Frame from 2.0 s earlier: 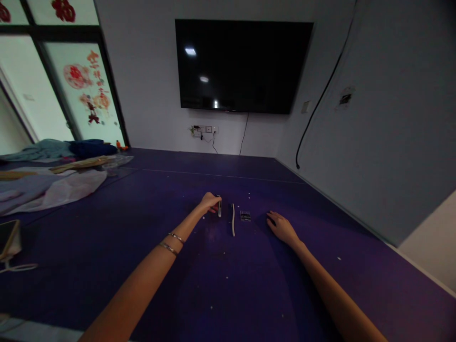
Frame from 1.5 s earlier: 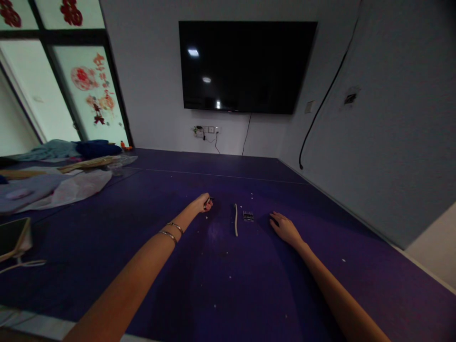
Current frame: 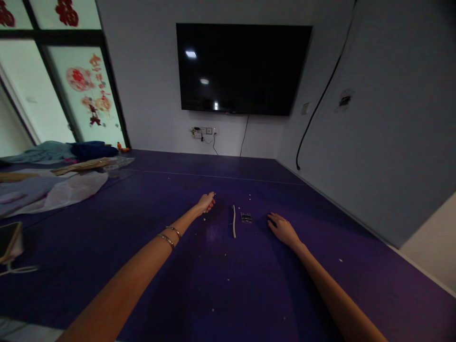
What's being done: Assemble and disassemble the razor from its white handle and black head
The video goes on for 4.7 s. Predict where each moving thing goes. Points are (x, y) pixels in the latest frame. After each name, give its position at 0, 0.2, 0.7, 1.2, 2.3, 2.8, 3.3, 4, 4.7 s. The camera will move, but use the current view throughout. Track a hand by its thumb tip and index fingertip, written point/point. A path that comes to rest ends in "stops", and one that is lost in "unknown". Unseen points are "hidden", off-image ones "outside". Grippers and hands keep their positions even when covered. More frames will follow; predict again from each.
white and black razor handle: (210, 202) (217, 200) (223, 205) (229, 198) (231, 193) (234, 197) stops
white toothbrush: (234, 221) (234, 221) (234, 221) (234, 221) (253, 186) (253, 189) (254, 195) (254, 190) (253, 191)
left hand: (213, 194)/(215, 201) (218, 196)/(222, 201) (227, 200)/(229, 202) (233, 196)/(231, 194) (236, 199)/(231, 196) (239, 204)/(234, 200) (241, 206)/(238, 203) (240, 204)/(236, 200) (239, 204)/(234, 200)
right hand: (269, 222)/(267, 216) (269, 222)/(267, 216) (269, 222)/(267, 216) (258, 214)/(258, 216) (263, 192)/(259, 196) (271, 192)/(263, 189) stops

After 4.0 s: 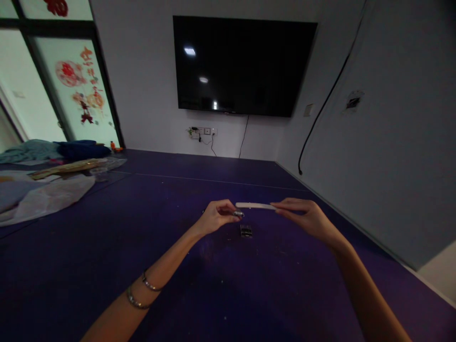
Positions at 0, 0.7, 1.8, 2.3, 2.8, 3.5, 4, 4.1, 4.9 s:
white and black razor handle: (236, 214) (233, 214) (227, 214) (230, 214) (225, 213) (232, 214) stops
white toothbrush: (257, 205) (256, 206) (248, 209) (250, 209) (250, 212) (253, 207) (255, 211) (257, 208) (261, 209)

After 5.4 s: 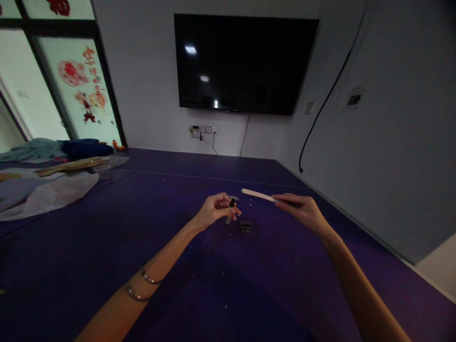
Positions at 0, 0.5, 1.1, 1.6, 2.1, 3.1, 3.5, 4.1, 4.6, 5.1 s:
white and black razor handle: (230, 211) (225, 203) (228, 209) (231, 211) (232, 212) (234, 215) (234, 215) (236, 218) stops
white toothbrush: (261, 196) (280, 176) (252, 217) (252, 224) (252, 223) (254, 224) (251, 226) stops
left hand: (236, 211)/(230, 207) (232, 200)/(230, 200) (231, 202)/(235, 205) (234, 206)/(237, 209) (235, 208)/(238, 210) (239, 212)/(239, 214) (239, 212)/(239, 213) (240, 215)/(240, 214) stops
right hand: (278, 205)/(272, 197) (279, 194)/(276, 190) (254, 223)/(249, 224) (255, 236)/(248, 238) (253, 238)/(246, 240) (254, 237)/(248, 239) (252, 238)/(246, 241) (249, 242)/(243, 244) stops

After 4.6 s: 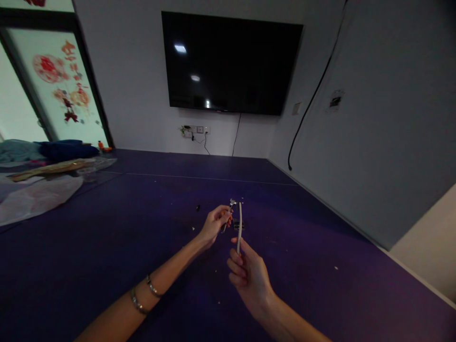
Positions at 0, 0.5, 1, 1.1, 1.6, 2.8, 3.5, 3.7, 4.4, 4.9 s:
white toothbrush: (240, 227) (241, 226) (238, 227) (246, 218) (263, 188) (246, 210) (249, 211) (246, 213) (254, 201) (237, 219)
left hand: (232, 213)/(232, 212) (232, 213)/(232, 212) (229, 209)/(231, 210) (227, 207)/(231, 208) (229, 209)/(231, 210) (232, 213)/(235, 216) (235, 216)/(239, 219) (235, 217)/(240, 220) (233, 213)/(236, 214) (233, 214)/(235, 214)
right hand: (240, 238)/(235, 240) (240, 238)/(235, 241) (238, 240)/(234, 243) (244, 231)/(241, 234) (267, 199)/(261, 201) (256, 212)/(255, 218) (255, 213)/(257, 221) (254, 214)/(254, 221) (261, 207)/(259, 213) (240, 225)/(237, 233)

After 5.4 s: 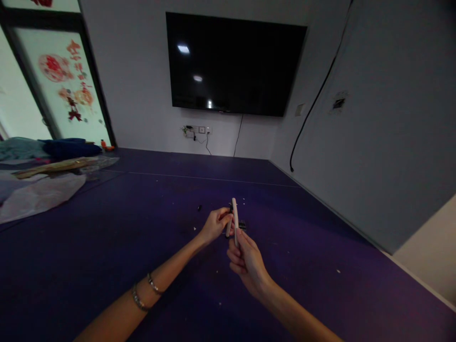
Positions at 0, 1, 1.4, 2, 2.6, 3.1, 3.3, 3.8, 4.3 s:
white and black razor handle: (229, 222) (224, 218) (224, 222) (223, 220) (225, 222) (226, 228) (225, 228) (225, 232) (225, 237)
white toothbrush: (236, 221) (230, 219) (230, 218) (226, 226) (233, 220) (242, 201) (240, 211) (243, 215) (240, 219)
left hand: (235, 215)/(235, 216) (230, 209)/(231, 211) (230, 212)/(231, 212) (228, 210)/(229, 212) (229, 211)/(230, 212) (232, 217)/(232, 221) (229, 218)/(230, 223) (231, 224)/(231, 229) (233, 229)/(232, 234)
right hand: (237, 231)/(231, 238) (231, 227)/(225, 236) (231, 228)/(225, 237) (229, 230)/(224, 239) (233, 229)/(227, 238) (246, 210)/(240, 212) (246, 214)/(245, 221) (247, 217)/(247, 222) (246, 220)/(247, 227)

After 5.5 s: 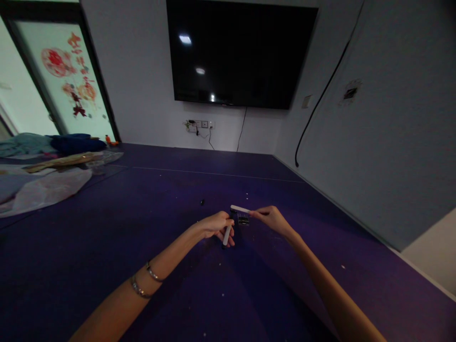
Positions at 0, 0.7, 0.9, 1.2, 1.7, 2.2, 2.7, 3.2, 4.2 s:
white and black razor handle: (227, 232) (228, 232) (227, 232) (226, 232) (227, 230) (226, 228) (219, 214) (220, 214) (224, 210)
white toothbrush: (245, 210) (245, 209) (246, 209) (246, 209) (248, 207) (251, 204) (260, 207) (238, 239) (237, 239)
left hand: (235, 224)/(234, 226) (235, 223)/(233, 223) (234, 223)/(233, 223) (235, 222)/(232, 222) (234, 221)/(232, 222) (235, 219)/(233, 219) (226, 207)/(225, 207) (227, 208)/(226, 208) (229, 205)/(229, 205)

